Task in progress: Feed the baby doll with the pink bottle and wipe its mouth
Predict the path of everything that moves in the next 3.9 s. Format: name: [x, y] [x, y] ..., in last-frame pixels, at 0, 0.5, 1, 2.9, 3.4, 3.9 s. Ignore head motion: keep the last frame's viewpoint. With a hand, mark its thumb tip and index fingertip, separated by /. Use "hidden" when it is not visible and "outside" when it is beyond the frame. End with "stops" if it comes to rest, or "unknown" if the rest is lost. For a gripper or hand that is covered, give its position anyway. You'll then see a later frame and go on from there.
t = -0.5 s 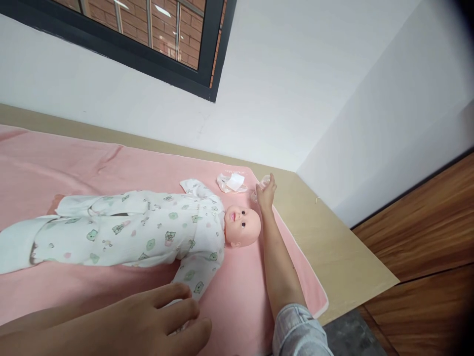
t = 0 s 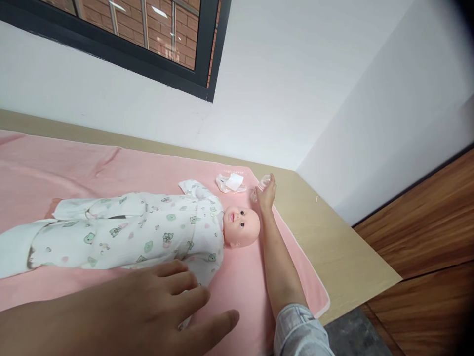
pink baby bottle: [261, 188] [263, 176] [220, 170] hidden hidden [135, 177]
right hand: [258, 188]/[271, 175] [258, 173]/[278, 161] [212, 179]/[241, 142] [252, 194]/[260, 189] [252, 194]/[259, 190] [258, 189]/[262, 188]

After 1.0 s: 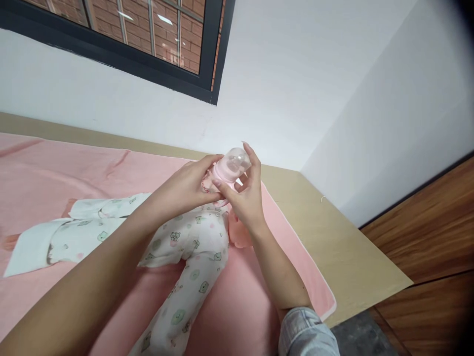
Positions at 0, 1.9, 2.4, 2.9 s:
pink baby bottle: [225, 171] hidden hidden [144, 178]
right hand: [218, 179]/[245, 143] [256, 195]/[263, 190] [256, 194]/[263, 190] [262, 189]/[266, 189]

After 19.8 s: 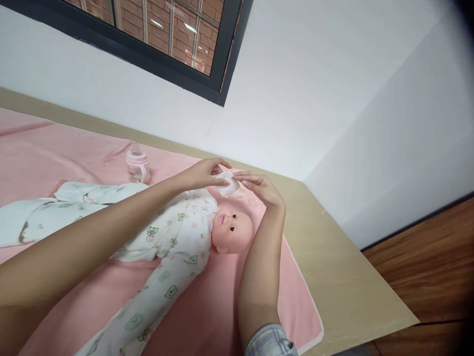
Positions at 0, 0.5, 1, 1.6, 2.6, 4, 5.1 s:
white wipe: [227, 183] [216, 184] [210, 198] [211, 195] [214, 220] [216, 215] [218, 219]
left hand: [230, 184]/[230, 169] [214, 181]/[216, 165] [206, 199]/[201, 198] [207, 194]/[211, 193] [215, 219]/[205, 219] [215, 212]/[215, 217] [216, 208]/[224, 212]
right hand: [243, 181]/[235, 178] [225, 189]/[223, 175] [218, 189]/[211, 180] [215, 188]/[209, 171] [239, 188]/[236, 179] [236, 196]/[235, 192] [236, 197]/[235, 193]

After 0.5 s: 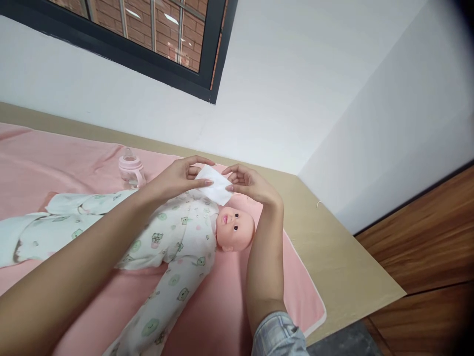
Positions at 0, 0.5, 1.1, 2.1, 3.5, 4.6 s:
white wipe: [215, 185] [211, 200] [212, 196] [216, 221] [217, 215] [220, 219]
left hand: [215, 183]/[215, 166] [209, 201]/[203, 200] [210, 196]/[213, 195] [218, 220]/[208, 220] [217, 213]/[218, 218] [219, 209]/[226, 212]
right hand: [226, 190]/[223, 176] [220, 190]/[212, 182] [217, 190]/[210, 173] [239, 187]/[234, 178] [235, 195]/[233, 191] [235, 195]/[233, 191]

